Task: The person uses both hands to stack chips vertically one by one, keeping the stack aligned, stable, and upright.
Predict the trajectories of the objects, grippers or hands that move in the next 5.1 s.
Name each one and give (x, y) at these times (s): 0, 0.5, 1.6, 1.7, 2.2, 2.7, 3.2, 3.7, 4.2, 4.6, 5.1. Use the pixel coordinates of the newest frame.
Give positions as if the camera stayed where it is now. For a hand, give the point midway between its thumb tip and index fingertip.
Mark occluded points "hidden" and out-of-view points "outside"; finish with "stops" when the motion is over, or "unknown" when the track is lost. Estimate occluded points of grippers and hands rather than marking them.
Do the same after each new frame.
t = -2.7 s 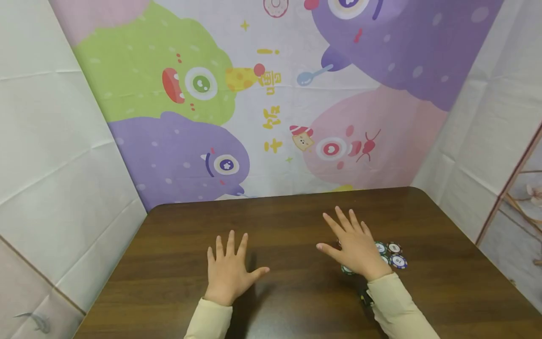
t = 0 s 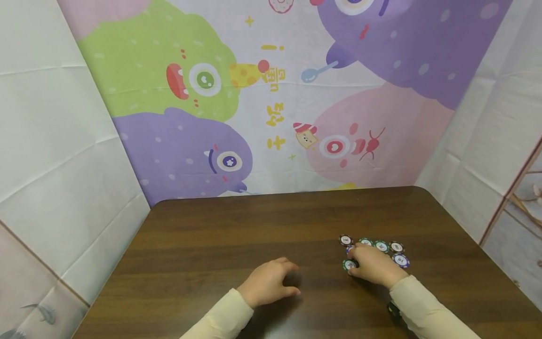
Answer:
green poker chip: (349, 266) (348, 268) (311, 278) (309, 279) (301, 280) (300, 280) (300, 281) stops
left hand: (295, 275) (297, 276) (300, 280) (300, 279) (295, 281) (293, 282) (294, 281) (290, 284) (290, 283) (289, 284) (293, 284)
right hand: (342, 262) (342, 263) (307, 273) (305, 274) (298, 277) (297, 276) (296, 274) (312, 263) (334, 246) (343, 241) (346, 242)

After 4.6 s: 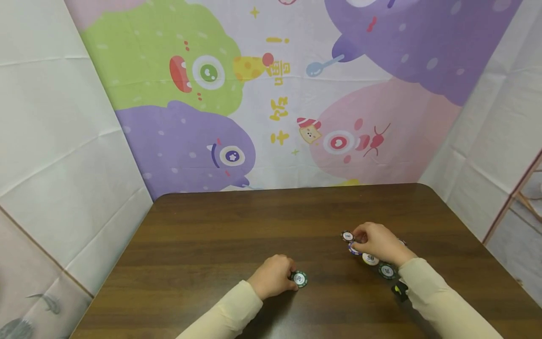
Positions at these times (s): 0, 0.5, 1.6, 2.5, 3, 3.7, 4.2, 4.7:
purple poker chip: (354, 249) (355, 247) (355, 249) (347, 246) (328, 253) (307, 269) (301, 275) (301, 276)
right hand: (346, 237) (348, 239) (351, 248) (341, 243) (323, 250) (304, 264) (299, 270) (298, 272)

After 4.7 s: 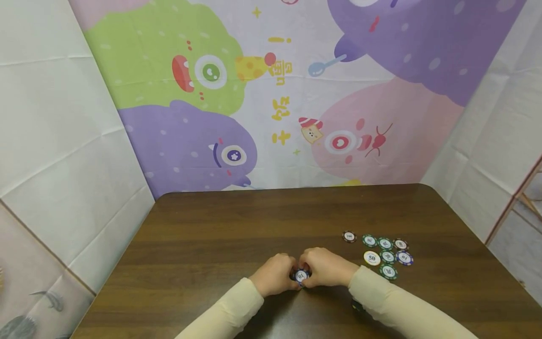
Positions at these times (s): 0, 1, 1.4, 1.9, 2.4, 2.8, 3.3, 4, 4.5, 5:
brown poker chip: (349, 236) (349, 236) (349, 236) (349, 236) (349, 236) (349, 237) (349, 238) (335, 241) (319, 255) (310, 269)
right hand: (299, 272) (303, 257) (320, 235) (337, 223) (341, 230) (341, 235) (342, 234) (329, 237) (314, 251) (307, 264)

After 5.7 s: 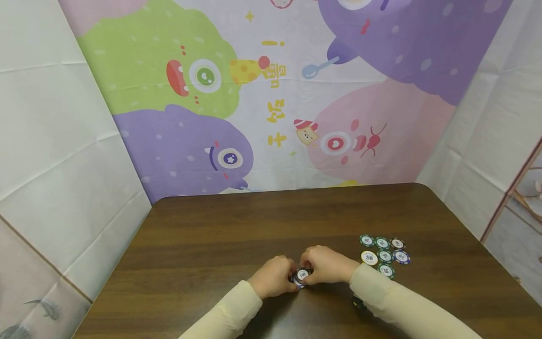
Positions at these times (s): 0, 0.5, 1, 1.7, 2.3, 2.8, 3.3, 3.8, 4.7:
white SB chip: (369, 257) (369, 257) (369, 257) (369, 257) (369, 257) (369, 257) (367, 257) (368, 257) (361, 250)
right hand: (301, 270) (297, 273) (297, 274) (307, 261) (342, 244) (354, 249) (355, 256) (359, 257) (352, 248)

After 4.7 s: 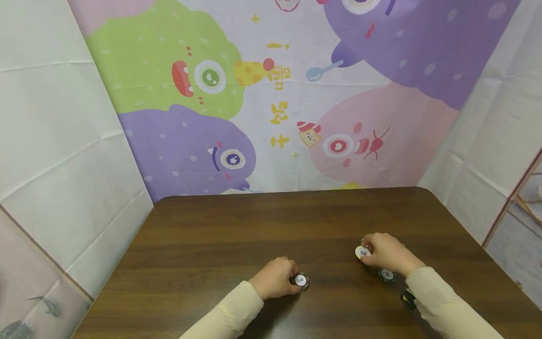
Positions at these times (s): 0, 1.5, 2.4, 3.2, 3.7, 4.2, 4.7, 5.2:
white SB chip: (362, 252) (304, 272) (302, 278) stops
right hand: (353, 250) (300, 268) (297, 275) (297, 273) (318, 255) (349, 245) (369, 257) (378, 267)

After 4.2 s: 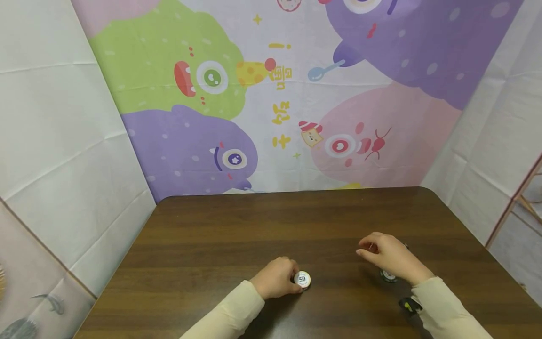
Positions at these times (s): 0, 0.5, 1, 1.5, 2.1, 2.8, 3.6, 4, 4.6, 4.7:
green poker chip: (389, 276) (389, 276) (388, 274) (387, 274) (385, 274) (375, 270) (333, 259) (315, 262) (302, 271) (302, 272)
right hand: (350, 245) (371, 257) (380, 267) (378, 270) (376, 272) (367, 267) (328, 254) (311, 258) (300, 267) (300, 268)

